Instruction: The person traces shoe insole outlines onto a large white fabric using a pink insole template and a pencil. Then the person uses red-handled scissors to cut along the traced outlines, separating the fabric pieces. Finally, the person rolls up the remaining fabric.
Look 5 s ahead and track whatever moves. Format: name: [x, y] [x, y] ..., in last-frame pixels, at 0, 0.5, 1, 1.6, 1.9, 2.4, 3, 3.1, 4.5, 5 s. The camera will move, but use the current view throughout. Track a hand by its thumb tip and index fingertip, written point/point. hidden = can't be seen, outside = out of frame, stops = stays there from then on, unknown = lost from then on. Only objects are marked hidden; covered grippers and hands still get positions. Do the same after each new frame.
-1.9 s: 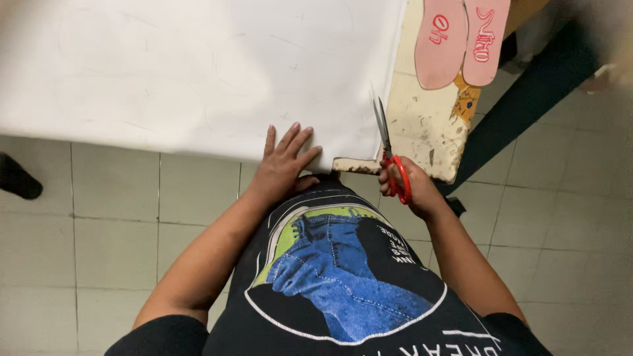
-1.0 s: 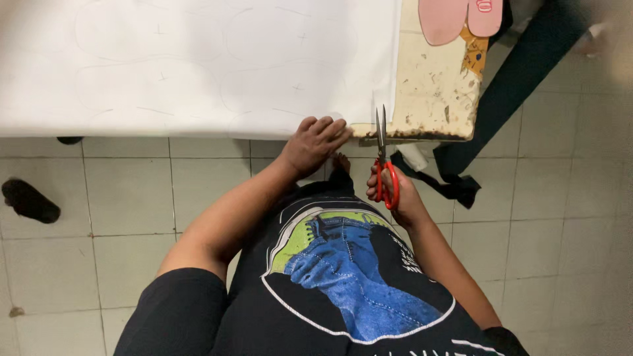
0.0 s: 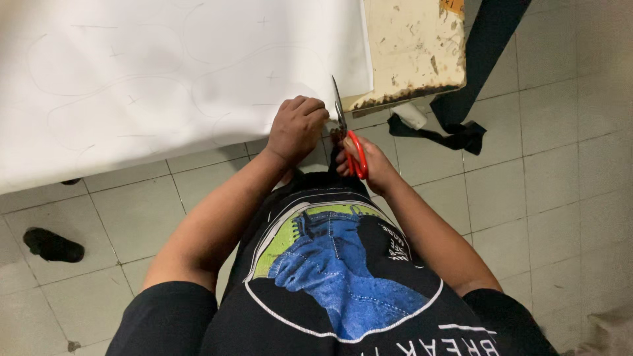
red-handled scissors: [344, 129] [349, 126] [347, 116] [349, 110] [351, 101] [348, 89] [343, 83] [344, 81] [336, 40] [328, 31]
large white fabric sheet: [188, 77] [194, 74] [194, 69] [195, 68] [192, 67] [189, 68] [175, 71] [172, 70] [144, 67] [138, 71]
left hand: [321, 120]/[326, 117] [330, 122]/[332, 118] [328, 122]/[334, 119] [328, 123]/[335, 120] [329, 120]/[336, 118] [331, 126]/[333, 125] [326, 137]/[325, 135] [327, 137]/[326, 137] [318, 156]/[322, 149] [319, 168]/[320, 163]
right hand: [348, 141]/[340, 145] [353, 139]/[345, 145] [348, 126]/[342, 132] [351, 119]/[345, 126] [350, 109]/[344, 117] [349, 97]/[342, 107] [346, 92]/[339, 106] [348, 89]/[340, 102] [339, 43]/[335, 65] [335, 35]/[329, 60]

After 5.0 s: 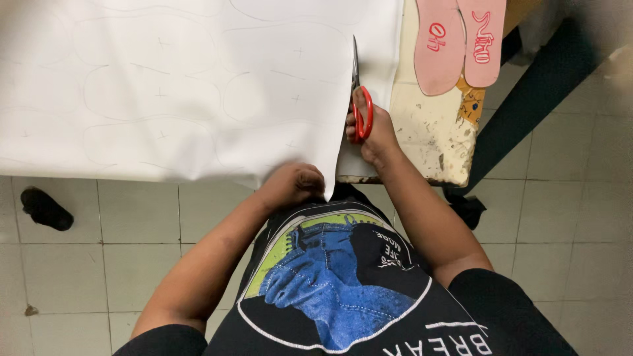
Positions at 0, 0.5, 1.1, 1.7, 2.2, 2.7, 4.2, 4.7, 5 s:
red-handled scissors: [356, 86] [355, 105] [377, 121] [376, 141] [375, 138] [372, 124] [383, 132] [371, 108] [371, 110]
large white fabric sheet: [198, 87] [192, 81] [218, 101] [218, 101] [218, 101] [226, 103] [235, 104] stops
left hand: [318, 195]/[319, 191] [323, 180]/[317, 177] [337, 141]/[317, 127] [323, 144]/[307, 129] [320, 136]/[305, 117] [330, 124]/[314, 109] [327, 106]/[322, 111] [327, 107]/[323, 114] [327, 111]/[325, 116]
right hand: [360, 91]/[351, 108] [361, 108]/[346, 123] [389, 111]/[378, 142] [390, 131]/[376, 161] [390, 128]/[375, 160] [386, 116]/[371, 147] [390, 135]/[389, 152] [379, 116]/[385, 127] [382, 122]/[387, 128]

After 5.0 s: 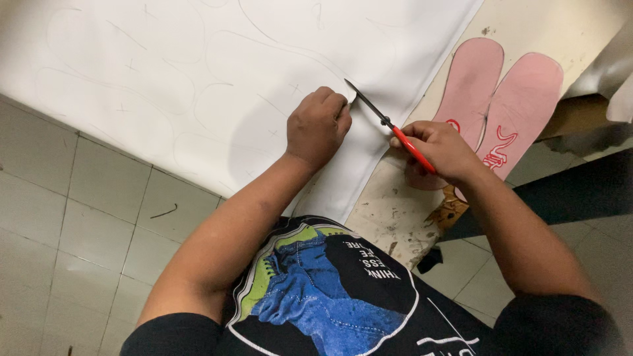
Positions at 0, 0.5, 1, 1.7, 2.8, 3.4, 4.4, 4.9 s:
red-handled scissors: [389, 124] [392, 128] [374, 109] [383, 100] [377, 66] [373, 55] [356, 33] [398, 21]
large white fabric sheet: [245, 84] [248, 84] [248, 81] [256, 74] [273, 74] [282, 65] [295, 46] [276, 29]
left hand: [346, 107]/[342, 111] [351, 112]/[342, 104] [343, 103]/[342, 101] [352, 110]/[351, 104] [369, 115]/[364, 116] [380, 117]/[374, 118] [400, 121]/[399, 113] [337, 153]/[344, 122]
right hand: [392, 141]/[396, 147] [394, 145]/[394, 148] [376, 126]/[381, 132] [388, 115]/[392, 121] [388, 81]/[394, 87] [382, 67]/[394, 76] [359, 50]/[375, 51] [401, 36]/[410, 34]

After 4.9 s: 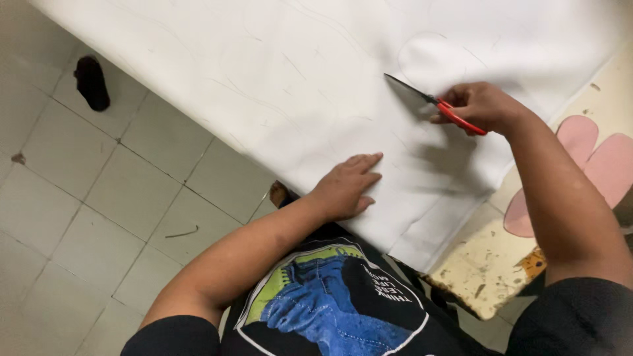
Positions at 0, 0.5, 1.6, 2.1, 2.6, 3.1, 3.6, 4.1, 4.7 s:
red-handled scissors: [434, 101] [437, 113] [397, 114] [387, 104] [382, 82] [373, 66] [381, 65] [363, 60] [346, 45]
large white fabric sheet: [331, 94] [331, 94] [331, 80] [329, 76] [322, 76] [312, 71] [318, 73] [308, 68] [304, 61]
left hand: [370, 201]/[379, 175] [379, 166]/[403, 131] [389, 164]/[394, 160] [387, 167]/[395, 164] [394, 168]/[404, 165] [396, 167]/[407, 164] [366, 124]/[388, 101] [366, 111]/[374, 107] [365, 117]/[372, 113]
right hand: [437, 113]/[441, 112] [439, 128]/[445, 126] [398, 122]/[402, 137] [385, 112]/[392, 122] [381, 90]/[388, 103] [375, 74]/[387, 89] [386, 73]/[393, 88] [364, 66]/[377, 80] [346, 50]/[361, 67]

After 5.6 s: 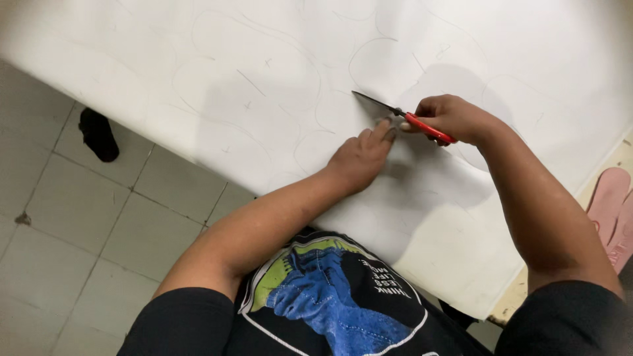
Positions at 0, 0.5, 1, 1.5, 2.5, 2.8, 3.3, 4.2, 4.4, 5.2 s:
red-handled scissors: [402, 114] [401, 125] [392, 130] [381, 119] [356, 101] [341, 86] [336, 71] [322, 52] [306, 45] [299, 43]
large white fabric sheet: [336, 114] [326, 109] [320, 120] [315, 113] [308, 111] [303, 111] [296, 102] [290, 101] [287, 99] [294, 98]
left hand: [377, 156]/[394, 132] [370, 149]/[376, 145] [365, 155]/[375, 147] [366, 159]/[376, 155] [366, 165]/[373, 161] [365, 165]/[371, 162] [359, 154]/[371, 145] [327, 110]/[334, 106] [328, 110]/[335, 106] [327, 118]/[336, 114]
right hand: [400, 127]/[417, 131] [402, 138]/[414, 144] [392, 143]/[397, 148] [381, 127]/[389, 137] [352, 108]/[363, 120] [340, 94]/[353, 109] [336, 77]/[347, 92] [324, 60]/[340, 73] [308, 52]/[324, 65] [296, 49]/[316, 65]

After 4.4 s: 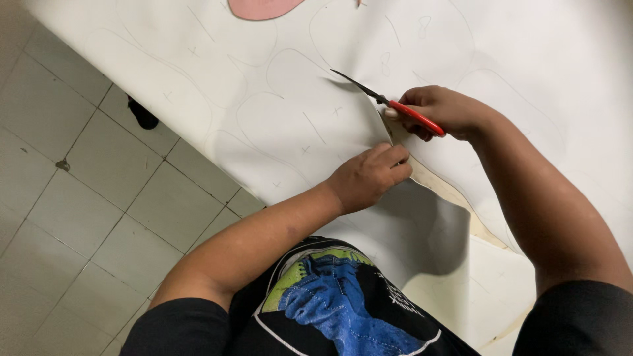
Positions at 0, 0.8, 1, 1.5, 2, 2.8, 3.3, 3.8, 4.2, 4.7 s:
red-handled scissors: [386, 102] [380, 101] [369, 94] [372, 99] [382, 108] [380, 115] [360, 101] [341, 82] [326, 66] [314, 50]
large white fabric sheet: [341, 119] [348, 119] [343, 119] [334, 95] [334, 95] [326, 106] [313, 100] [301, 91] [295, 81] [288, 76]
pink insole template marked 39/38: [269, 4] [269, 4] [269, 4] [269, 4] outside outside stops
dark pencil: [361, 2] [361, 2] [361, 2] [361, 2] outside outside stops
left hand: [394, 173]/[403, 171] [391, 178]/[400, 177] [391, 179]/[400, 178] [358, 174]/[381, 158] outside [345, 133]/[361, 123] [339, 139]/[345, 138] [335, 144]/[340, 141] [335, 144]/[341, 139] [307, 98]/[312, 96]
right hand: [388, 112]/[397, 121] [378, 110]/[390, 121] [365, 106]/[381, 116] [367, 111]/[384, 121] [376, 123]/[388, 125] [381, 130]/[390, 138] [359, 111]/[364, 120] [336, 89]/[345, 103] [321, 73]/[330, 86] [310, 58]/[318, 73]

